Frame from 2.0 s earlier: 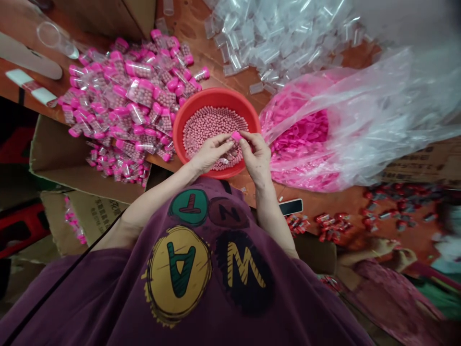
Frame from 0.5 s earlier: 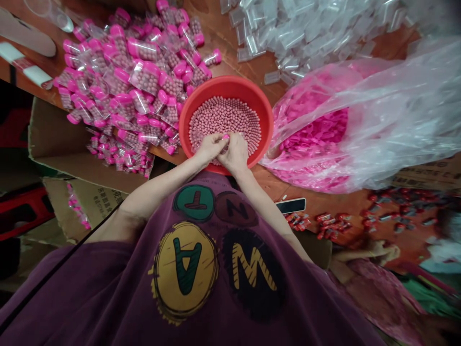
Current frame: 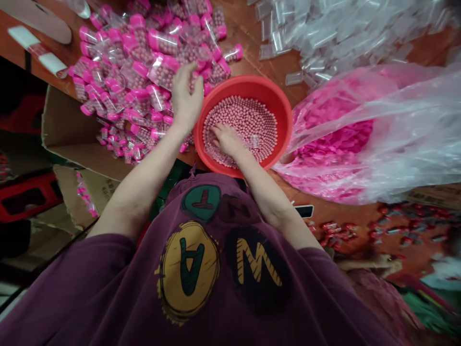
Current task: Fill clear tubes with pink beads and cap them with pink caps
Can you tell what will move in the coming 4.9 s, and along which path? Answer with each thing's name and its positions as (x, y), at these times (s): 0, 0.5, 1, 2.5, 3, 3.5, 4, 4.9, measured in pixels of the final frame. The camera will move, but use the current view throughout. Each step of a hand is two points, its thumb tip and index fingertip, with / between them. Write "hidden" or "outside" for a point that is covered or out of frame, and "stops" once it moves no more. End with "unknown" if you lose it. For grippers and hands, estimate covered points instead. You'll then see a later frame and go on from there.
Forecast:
clear tube of pink beads: hidden (227, 122) (226, 136) (244, 142) (257, 147) (254, 149) (251, 151) (232, 150)
pink cap: hidden hidden hidden hidden (266, 140) (260, 141) (255, 144) (232, 142)
left hand: (197, 79)/(197, 65) (204, 130)/(208, 127) (225, 132)/(226, 125) (253, 129)/(253, 138) (265, 144)/(264, 139) (264, 142)/(261, 142) (261, 143)/(257, 143) (239, 137)/(237, 141)
right hand: (215, 140)/(209, 130) (226, 127)/(220, 126) (222, 140)/(223, 131) unknown

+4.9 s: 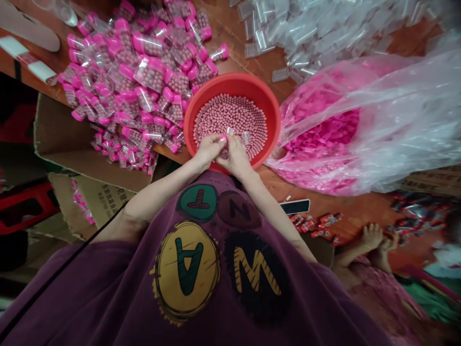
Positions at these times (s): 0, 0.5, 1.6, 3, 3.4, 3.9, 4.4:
clear tube of pink beads: hidden (212, 148) (222, 131) (221, 144) (228, 152) (251, 146) (245, 145)
pink cap: hidden hidden hidden hidden hidden (282, 137) (251, 137)
left hand: (230, 134)/(228, 138) (200, 115)/(200, 107) (233, 131)/(234, 123) (231, 134)/(230, 140) (236, 147)/(234, 151) (257, 146)/(258, 142) (252, 140)/(253, 140)
right hand: (216, 155)/(222, 134) (211, 146)/(209, 144) (226, 136)/(221, 132) (267, 130)/(261, 131) (283, 144)/(280, 140) (280, 143)/(281, 139) (258, 140)/(250, 139)

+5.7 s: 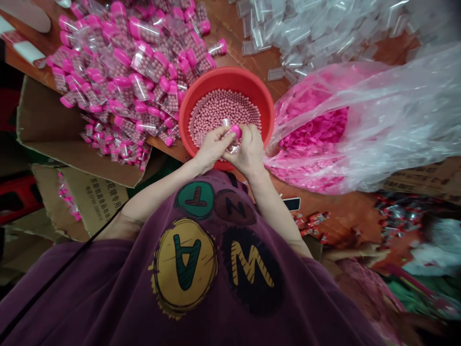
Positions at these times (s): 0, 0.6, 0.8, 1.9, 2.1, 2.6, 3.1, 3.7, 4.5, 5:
clear tube of pink beads: (233, 140) (174, 74) hidden hidden hidden hidden hidden hidden hidden hidden
pink cap: (236, 131) (176, 66) hidden hidden hidden hidden hidden hidden hidden hidden
clear tube of pink beads: (226, 124) (228, 124) (225, 126) (210, 126) (214, 125) (231, 130) (227, 148) (235, 146) (239, 142) (239, 135)
pink cap: hidden hidden hidden hidden hidden hidden hidden (276, 146) (284, 143) (246, 127)
left hand: (238, 130)/(238, 133) (185, 71)/(183, 67) unknown
right hand: (223, 144)/(231, 127) (229, 127)/(225, 118) (223, 131)/(221, 117) (205, 130)/(203, 120) (209, 129)/(211, 119) (238, 132)/(231, 127) (285, 142)/(286, 138) (274, 149)/(276, 145) (288, 140)/(284, 136) (251, 132)/(245, 123)

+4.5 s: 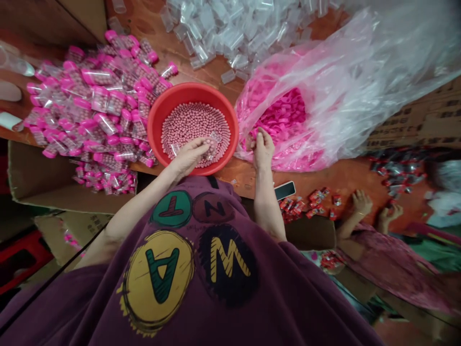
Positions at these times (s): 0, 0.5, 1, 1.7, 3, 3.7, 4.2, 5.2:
clear tube of pink beads: (207, 146) (203, 140) (203, 144) (205, 142) (198, 148) (189, 150) hidden hidden
pink cap: (254, 135) (205, 132) (204, 138) (206, 135) (196, 140) (186, 144) hidden hidden
left hand: (213, 144)/(213, 141) (209, 137)/(208, 135) (207, 137)/(207, 140) (209, 138)/(210, 135) (198, 138)/(198, 144) (184, 139)/(183, 141) (161, 131)/(160, 124) (166, 143)/(164, 140)
right hand: (255, 131)/(253, 128) (210, 135)/(205, 128) (208, 140)/(203, 137) (210, 136)/(207, 135) (191, 155)/(193, 141) (183, 159)/(187, 141) (179, 150)/(176, 137) (184, 147)/(178, 138)

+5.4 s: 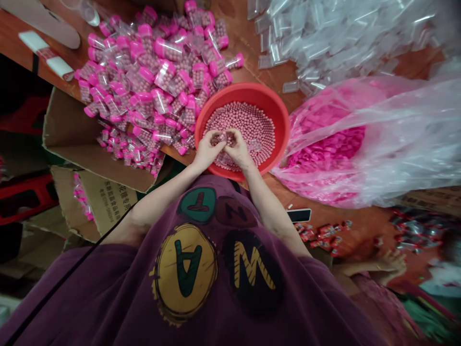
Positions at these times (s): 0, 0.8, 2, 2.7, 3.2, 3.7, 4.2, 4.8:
clear tube of pink beads: (225, 138) (241, 143) (247, 152) (245, 151) (254, 154) (256, 151) (255, 154) (258, 161)
pink cap: hidden hidden hidden hidden (306, 159) (262, 144) (259, 146) (264, 155)
left hand: (223, 142)/(221, 133) (239, 150)/(244, 136) (239, 157)/(250, 151) (250, 149)/(247, 146) (255, 153)/(255, 145) (262, 148)/(257, 140) (263, 146)/(256, 143) (267, 156)/(261, 149)
right hand: (219, 144)/(222, 132) (248, 144)/(243, 142) (251, 149)/(243, 146) unknown

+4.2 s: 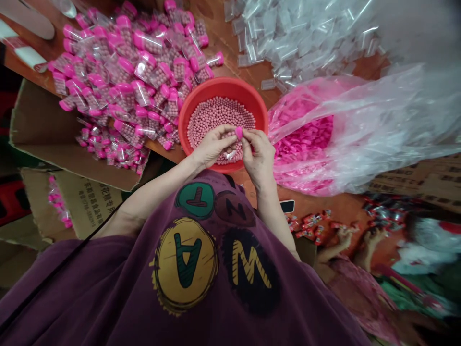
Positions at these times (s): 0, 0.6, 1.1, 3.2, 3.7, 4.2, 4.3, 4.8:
clear tube of pink beads: (236, 139) (237, 143) (233, 135) hidden (181, 67) stops
pink cap: (239, 132) (242, 138) (237, 129) hidden (180, 57) stops
clear tube of pink beads: hidden hidden hidden hidden (219, 131) (239, 115) (225, 117) (214, 127)
right hand: (242, 138)/(236, 132) (244, 145)/(237, 139) (247, 140)/(257, 116) (233, 138)/(234, 127) (214, 131)/(220, 127) (233, 121)/(230, 119) (221, 123)/(218, 122) (209, 131)/(211, 121)

